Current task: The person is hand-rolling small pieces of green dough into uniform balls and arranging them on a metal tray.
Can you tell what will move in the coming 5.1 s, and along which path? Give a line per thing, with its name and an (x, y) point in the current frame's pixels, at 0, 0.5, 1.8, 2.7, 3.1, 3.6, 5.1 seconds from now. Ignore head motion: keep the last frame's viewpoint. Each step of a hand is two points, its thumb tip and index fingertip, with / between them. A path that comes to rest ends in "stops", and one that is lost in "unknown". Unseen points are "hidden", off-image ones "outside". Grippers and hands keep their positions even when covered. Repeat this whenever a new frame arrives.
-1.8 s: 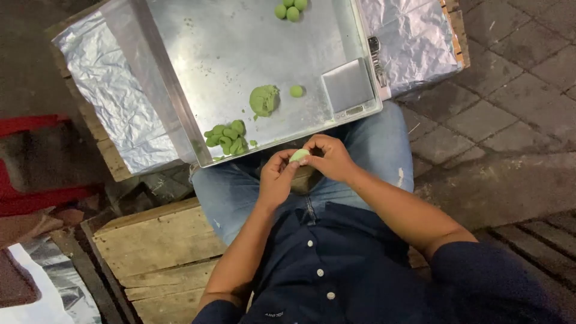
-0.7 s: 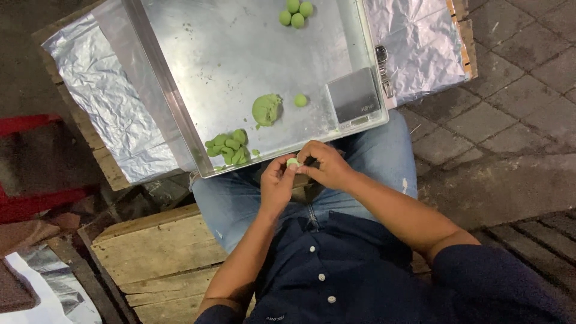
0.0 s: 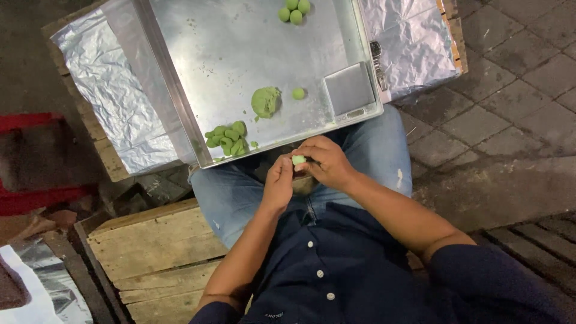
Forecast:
small pale green dough piece: (298, 160) (301, 174) (290, 166) (285, 173) (284, 169) (285, 174) (294, 192)
left hand: (282, 158)/(302, 161) (300, 183)/(299, 171) (289, 163)/(293, 157) (284, 175)/(290, 167) (281, 172)/(285, 161) (281, 170)/(281, 160) (283, 185)/(295, 180)
right hand: (295, 165)/(293, 151) (301, 178)/(304, 163) (295, 172)/(290, 162) (290, 178)/(289, 171) (287, 183)/(284, 178) (287, 193)/(282, 187) (289, 199)/(288, 188)

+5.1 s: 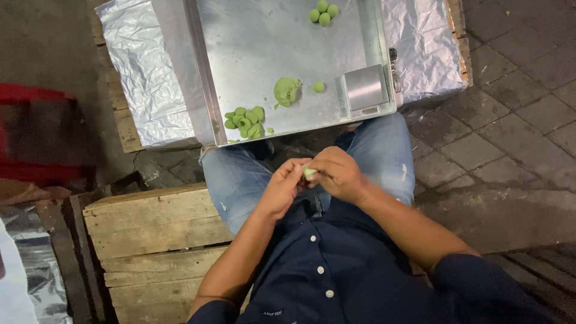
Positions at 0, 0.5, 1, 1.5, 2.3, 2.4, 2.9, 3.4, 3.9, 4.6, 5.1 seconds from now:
small pale green dough piece: (310, 172) (306, 158) (316, 159) (311, 166) (306, 163) (308, 163) (319, 161) (318, 170) (312, 173) (317, 165) (318, 167)
left hand: (299, 166)/(310, 164) (305, 160)/(308, 152) (318, 158)/(320, 151) (302, 157)/(311, 158) (295, 150)/(301, 154) (298, 150)/(302, 158) (318, 160)/(317, 161) (316, 168)/(305, 157) (311, 177)/(310, 167) (310, 160)/(313, 156) (308, 161)/(311, 156)
right hand: (306, 175)/(306, 165) (316, 165)/(313, 160) (321, 166)/(328, 158) (311, 171)/(311, 154) (312, 168)/(310, 163) (312, 170)/(312, 164) (320, 168)/(323, 152) (316, 180)/(308, 160) (309, 178)/(314, 174) (318, 172)/(317, 157) (318, 172)/(321, 163)

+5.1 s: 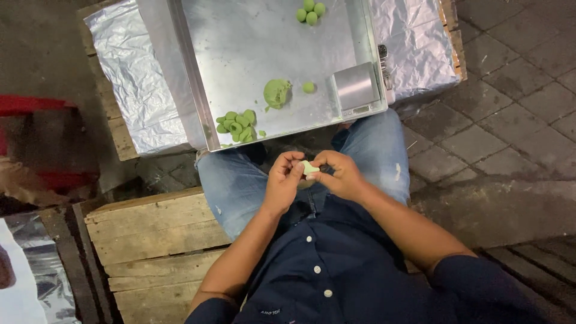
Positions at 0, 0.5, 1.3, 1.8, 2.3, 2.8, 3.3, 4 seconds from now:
small pale green dough piece: (309, 168) (308, 177) (303, 160) (299, 168) (305, 177) (298, 160) (303, 167) (303, 167)
left hand: (299, 163)/(302, 158) (293, 164)/(305, 180) (294, 160)/(299, 155) (293, 162)/(300, 163) (291, 169)/(309, 177) (292, 161)/(295, 153) (295, 165)/(300, 158) (296, 167)/(300, 159)
right hand: (308, 174)/(311, 165) (303, 187)/(305, 171) (305, 168)/(309, 164) (300, 176)/(300, 162) (305, 180)/(304, 171) (304, 167)/(306, 166) (302, 174)/(306, 160) (303, 172)/(302, 161)

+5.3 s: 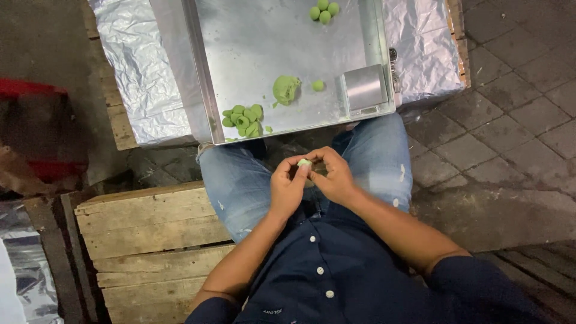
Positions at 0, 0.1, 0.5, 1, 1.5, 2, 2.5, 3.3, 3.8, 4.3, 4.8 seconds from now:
small pale green dough piece: (304, 163) (305, 165) (308, 169) (316, 166) (308, 158) (305, 164) (305, 167) (314, 165) (318, 161) (310, 155) (297, 160)
left hand: (305, 165)/(306, 157) (300, 162)/(305, 159) (296, 158)/(304, 165) (310, 168)/(319, 167) (303, 159)/(308, 153) (302, 164)/(306, 160) (292, 158)/(302, 162) (298, 152)/(314, 157) (311, 161)/(313, 158) (306, 158)/(307, 151) (295, 160)/(297, 152)
right hand: (305, 170)/(308, 157) (305, 173)/(306, 158) (302, 177)/(301, 154) (312, 171)/(319, 165) (313, 166)/(317, 163) (306, 171)/(309, 159) (303, 175)/(304, 154) (310, 168)/(312, 156) (316, 165)/(319, 163) (310, 161)/(310, 154) (306, 164)/(299, 156)

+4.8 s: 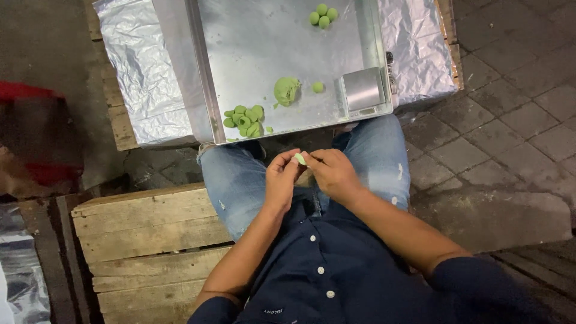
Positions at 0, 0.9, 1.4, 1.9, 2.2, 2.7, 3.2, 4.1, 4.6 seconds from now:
small pale green dough piece: (300, 158) (318, 165) (317, 164) (318, 152) (319, 161) (315, 159) (319, 163) (313, 154) (314, 158)
left hand: (297, 159)/(300, 152) (311, 159)/(316, 160) (320, 166)/(320, 159) (313, 157)/(311, 152) (317, 164)/(314, 161) (311, 156)/(311, 154) (313, 156)/(313, 164) (309, 155)/(310, 148) (314, 160)/(313, 153)
right hand: (309, 162)/(303, 154) (319, 169)/(316, 159) (320, 160)/(323, 149) (322, 155)/(324, 141) (324, 162)/(320, 150) (315, 168)/(317, 150) (320, 166)/(318, 150) (324, 155)/(319, 157) (315, 166)/(320, 155)

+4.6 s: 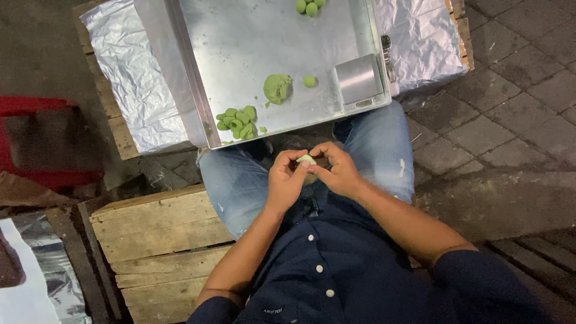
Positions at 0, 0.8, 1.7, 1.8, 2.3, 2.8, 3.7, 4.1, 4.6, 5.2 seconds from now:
small pale green dough piece: (306, 159) (309, 165) (303, 161) (305, 162) (305, 166) (308, 158) (307, 152) (306, 153) (311, 149) (313, 140)
left hand: (305, 161)/(304, 154) (295, 154)/(309, 158) (300, 159)/(302, 151) (298, 159)/(301, 152) (291, 159)/(303, 165) (304, 162)/(304, 153) (305, 151)/(306, 146) (298, 148)/(299, 147) (297, 141)/(310, 148) (304, 139)/(309, 138)
right hand: (308, 167)/(313, 155) (305, 169)/(310, 158) (304, 168)/(305, 154) (305, 167)/(306, 156) (305, 167)/(302, 154) (310, 160)/(311, 154) (310, 159)/(312, 149) (306, 160)/(307, 145) (309, 151)/(310, 141) (314, 144)/(317, 140)

